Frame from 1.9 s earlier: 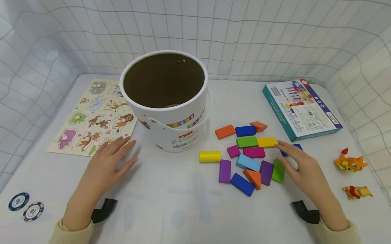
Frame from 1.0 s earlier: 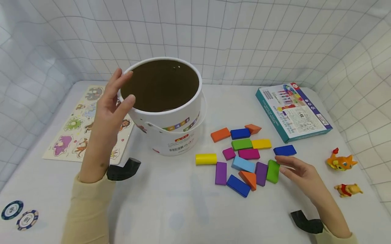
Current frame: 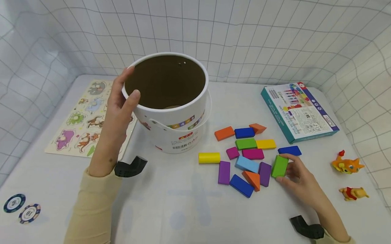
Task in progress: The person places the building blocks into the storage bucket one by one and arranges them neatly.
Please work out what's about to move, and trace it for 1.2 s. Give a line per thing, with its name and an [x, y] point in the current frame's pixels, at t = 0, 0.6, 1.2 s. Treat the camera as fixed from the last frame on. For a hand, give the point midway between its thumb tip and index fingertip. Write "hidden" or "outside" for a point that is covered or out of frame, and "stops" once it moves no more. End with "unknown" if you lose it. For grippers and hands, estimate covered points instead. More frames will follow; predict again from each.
green rectangular block: [280, 167] [238, 87] [156, 100]
right hand: [272, 166] [235, 84] [149, 91]

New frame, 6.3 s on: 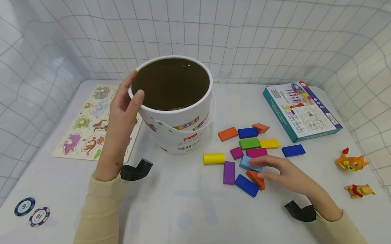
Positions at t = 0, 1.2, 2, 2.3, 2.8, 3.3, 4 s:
orange triangular block: [257, 180] [252, 161] [180, 84] [175, 97] hidden hidden hidden
right hand: [248, 167] [242, 155] [167, 79] [163, 95] [165, 93] [232, 134] [245, 163]

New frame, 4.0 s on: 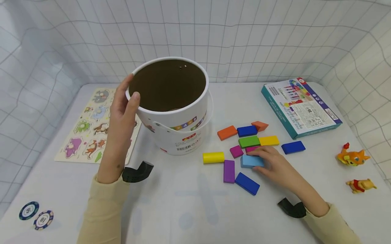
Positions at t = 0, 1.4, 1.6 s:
light blue block: [252, 161] [233, 117] [210, 93]
right hand: [245, 161] [235, 117] [216, 94]

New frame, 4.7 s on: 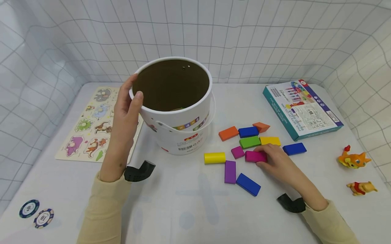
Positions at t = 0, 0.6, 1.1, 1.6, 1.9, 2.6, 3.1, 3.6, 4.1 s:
long magenta block: [256, 157] [231, 116] [176, 91] [169, 105] hidden hidden hidden hidden hidden
yellow rectangular block: [271, 141] [271, 141] [271, 141] [271, 141] [271, 141] [271, 141] [271, 141] [267, 145] [263, 149]
right hand: [250, 157] [227, 119] [173, 95] [168, 106] [171, 105] [246, 139] [250, 147] [256, 147] [253, 150]

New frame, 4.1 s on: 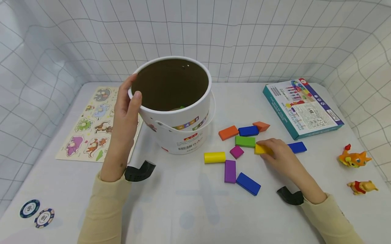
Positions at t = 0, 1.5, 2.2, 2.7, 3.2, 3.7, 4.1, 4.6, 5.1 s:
yellow rectangular block: [262, 148] [179, 78] [168, 99] hidden hidden hidden hidden hidden hidden
right hand: [253, 150] [173, 78] [160, 99] [162, 103] [237, 125] [246, 149] [238, 143] stops

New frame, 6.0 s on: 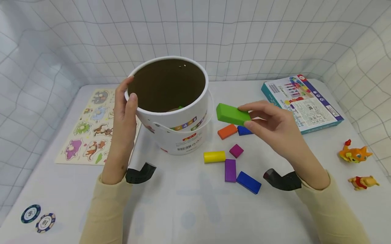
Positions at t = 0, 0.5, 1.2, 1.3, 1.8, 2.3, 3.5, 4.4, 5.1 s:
green rectangular block: [233, 115] [199, 118] [189, 133] [189, 136] [192, 144] [160, 202] stops
yellow cylinder block: [214, 157] [214, 157] [214, 157] [214, 157] [214, 157] [214, 157] [210, 156] [173, 98] hidden
right hand: [237, 117] [201, 112] [186, 129] [185, 132] [186, 140] [188, 137] [203, 155] [168, 90] [175, 171]

